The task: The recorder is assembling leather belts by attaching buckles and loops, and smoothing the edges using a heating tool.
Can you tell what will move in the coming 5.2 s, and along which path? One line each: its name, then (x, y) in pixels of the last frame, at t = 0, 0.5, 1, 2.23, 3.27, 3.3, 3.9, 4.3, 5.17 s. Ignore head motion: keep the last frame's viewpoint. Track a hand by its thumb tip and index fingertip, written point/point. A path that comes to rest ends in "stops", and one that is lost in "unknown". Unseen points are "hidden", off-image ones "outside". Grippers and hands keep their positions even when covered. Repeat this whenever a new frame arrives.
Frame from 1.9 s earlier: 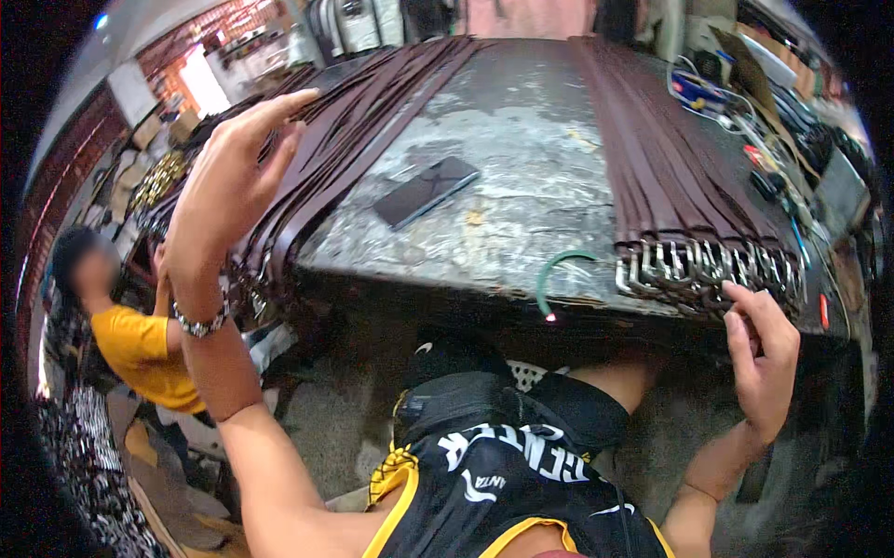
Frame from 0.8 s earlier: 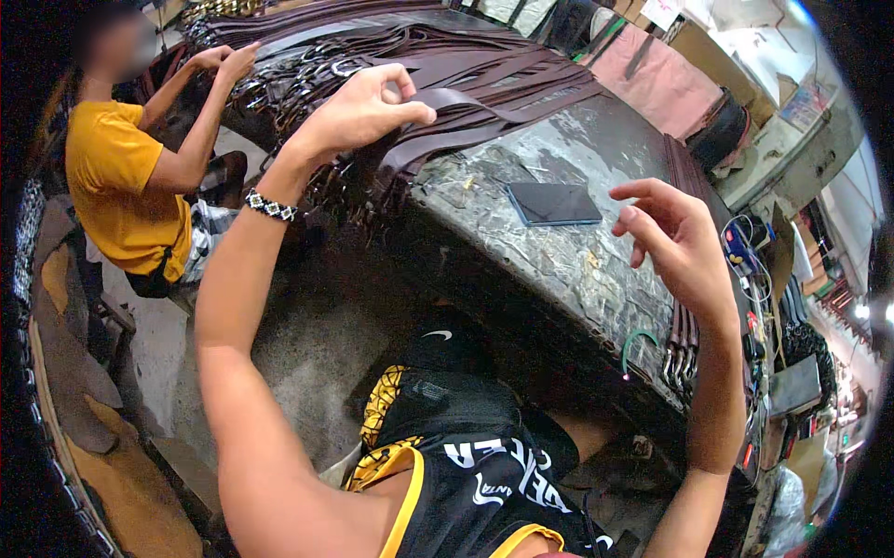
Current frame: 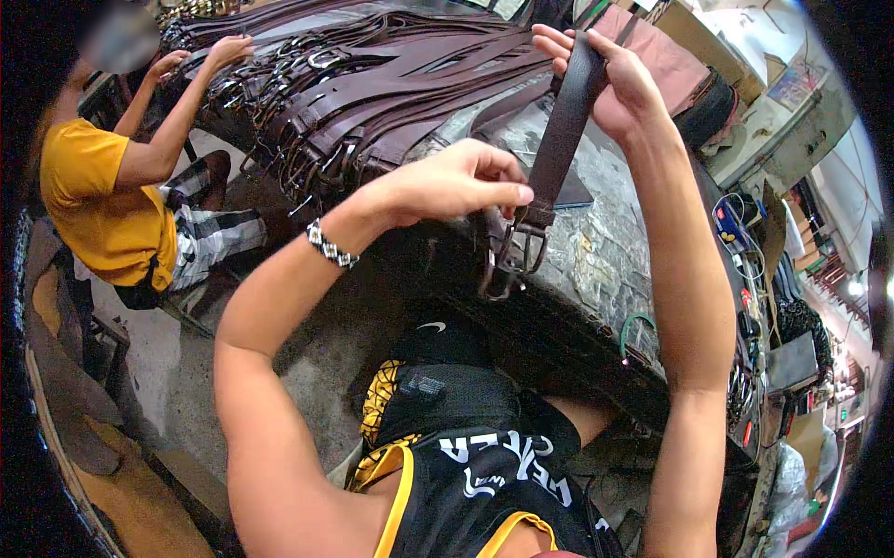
brown leather belt with metal buckle: (580, 77) (582, 49) (638, 45) (649, 256) (645, 255) (647, 255) (649, 220) (668, 242) (649, 259)
brown leather belt with metal buckle: (500, 112) (461, 120) stops
curved green incense stick with glowing tip: (626, 324) (626, 324) (626, 324) (626, 324) (627, 321) (628, 320) (669, 342) (657, 346) (651, 363)
left hand: (539, 193)/(527, 200) (467, 199)/(430, 189) (539, 147)/(514, 93) (328, 484)/(320, 467) (530, 376)/(536, 350) (541, 369)/(545, 344) (606, 264)/(611, 231) (583, 279)/(595, 257) (580, 322)/(596, 285)
right hand: (597, 31)/(557, 30) (605, 18)/(573, 17) (648, 17)/(625, 6) (637, 209)/(632, 202) (642, 328)/(640, 311) (641, 330)/(640, 313) (683, 350)/(685, 345) (664, 349)/(667, 342) (664, 365)/(668, 358)

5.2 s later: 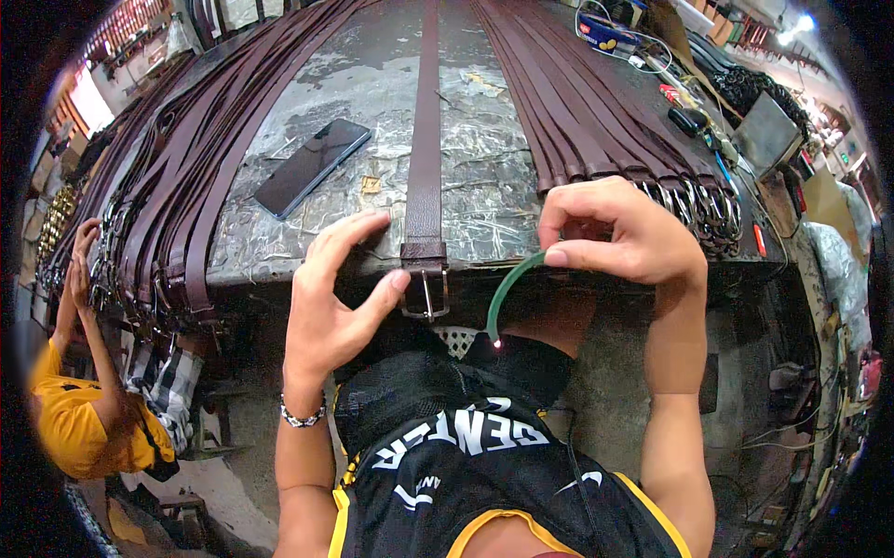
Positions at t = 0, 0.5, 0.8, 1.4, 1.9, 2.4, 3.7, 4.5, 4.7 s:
curved green incense stick with glowing tip: (511, 276) (543, 197) (523, 225) (480, 245) (476, 248) hidden (504, 247) (519, 239) (516, 238)
left hand: (404, 278)/(392, 228) (396, 253)/(389, 249) (398, 270)/(393, 265) (389, 273)/(387, 269) (380, 259)/(388, 254) (379, 259)/(386, 251) (330, 329)/(321, 320) (412, 275)/(405, 304) (415, 272)/(408, 298)
right hand: (551, 255)/(559, 239) (584, 226)/(583, 225) (540, 268)/(544, 263) (504, 283)/(513, 278) (501, 285)/(511, 279) unknown

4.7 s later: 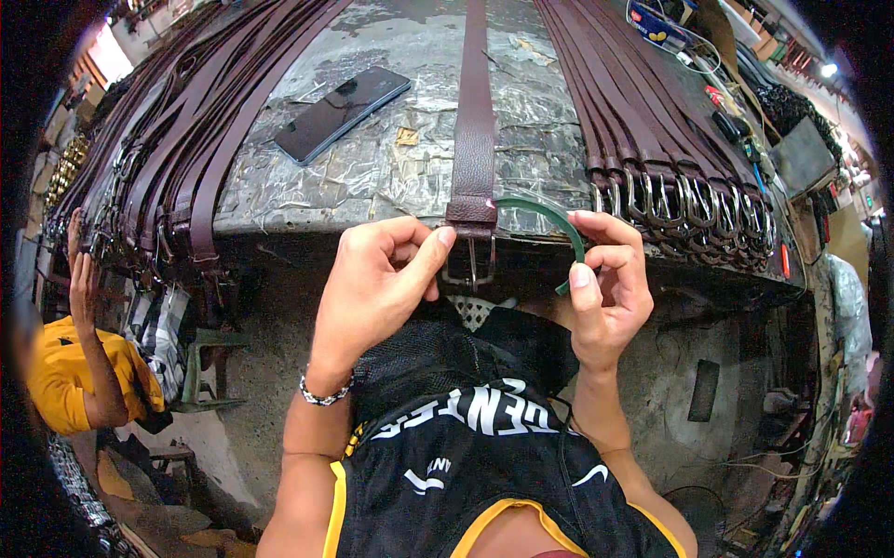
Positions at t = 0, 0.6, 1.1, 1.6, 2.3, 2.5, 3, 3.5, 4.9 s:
brown leather belt with metal buckle: (475, 114) (477, 123) (476, 126) (475, 126) (476, 122) (477, 121) (473, 125) (472, 126) (448, 122)
curved green incense stick with glowing tip: (556, 216) (534, 233) (517, 237) (517, 236) (581, 217) (579, 221) (546, 239) (540, 240) (579, 212)
left hand: (449, 237)/(436, 265) (441, 238)/(443, 218) (429, 240)/(428, 228) (427, 237)/(428, 229) (472, 248)/(473, 210) (486, 239)/(495, 214) (452, 240)/(449, 234) (450, 241)/(446, 237) (429, 251)/(422, 185)
right hand: (573, 265)/(582, 262) (558, 275)/(568, 269) (546, 277)/(558, 271) (544, 278)/(557, 271) (595, 267)/(603, 265) (593, 265)/(601, 263) (573, 275)/(584, 269) (568, 277)/(578, 271) (593, 257)/(599, 254)

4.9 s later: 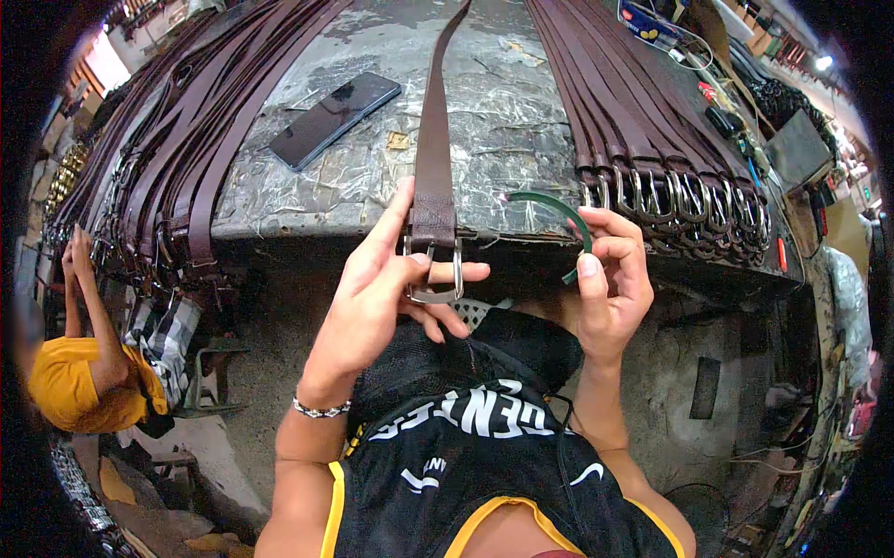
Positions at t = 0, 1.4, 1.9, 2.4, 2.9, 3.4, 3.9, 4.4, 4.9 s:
brown leather belt with metal buckle: (434, 126) (461, 136) (457, 137) (455, 138) (457, 139) (456, 140) (456, 144) (457, 139) (454, 136)
curved green incense stick with glowing tip: (567, 211) (545, 226) (506, 254) (518, 248) (531, 242) (540, 256) (539, 253) (549, 242) (552, 215)
left hand: (418, 253)/(412, 188) (426, 240)/(426, 239) (412, 264)/(410, 265) (415, 268)/(413, 268) (421, 283)/(408, 288) (458, 239)/(433, 267) (457, 240)/(432, 268) (434, 240)/(428, 255) (463, 253)/(425, 238)
right hand: (582, 255)/(588, 251) (567, 267)/(577, 261) (539, 287)/(551, 280) unknown

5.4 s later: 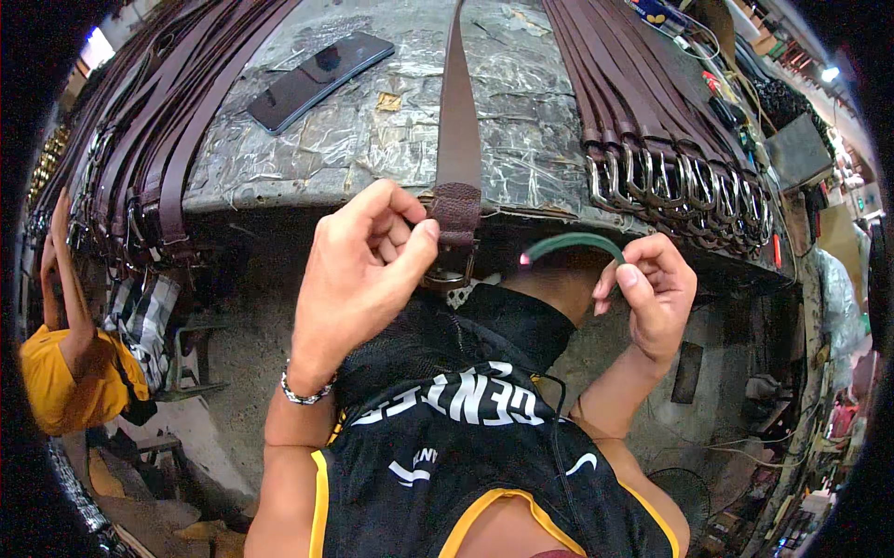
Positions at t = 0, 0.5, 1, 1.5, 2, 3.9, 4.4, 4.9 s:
curved green incense stick with glowing tip: (583, 239) (573, 229) (579, 220) (577, 186) (545, 201) (503, 192) (536, 196) (515, 188)
left hand: (431, 228)/(417, 227) (409, 214)/(406, 224) (402, 215)/(402, 219) (431, 231)/(437, 212) (442, 227)/(449, 211) (376, 222)/(372, 218) (270, 243)/(258, 247) (440, 271)/(423, 251)
right hand: (627, 257)/(627, 253) (615, 241)/(612, 238) (625, 246)/(620, 240) (615, 233)/(614, 219) (583, 239)/(590, 230) (552, 227)/(558, 222) (595, 175)/(600, 164) (548, 153)/(555, 144)

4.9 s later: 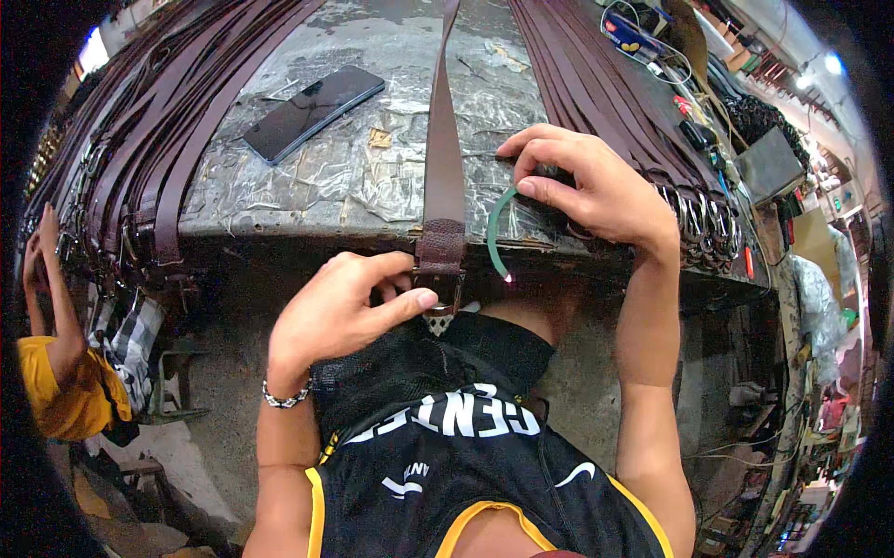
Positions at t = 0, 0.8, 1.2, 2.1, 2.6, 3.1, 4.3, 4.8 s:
brown leather belt with metal buckle: (443, 137) (491, 31) (568, 24) (831, 189) (733, 133) (649, 170) (730, 222) (708, 144)
left hand: (426, 299)/(409, 281) (515, 226)/(455, 237) (507, 6)/(496, 84) unknown
right hand: (525, 186)/(532, 177) (462, 116)/(431, 151) (605, 102)/(566, 93) (706, 548)/(701, 537) (740, 448)/(744, 443) (735, 420)/(719, 378) (746, 507)/(715, 508) (773, 417)/(773, 365)

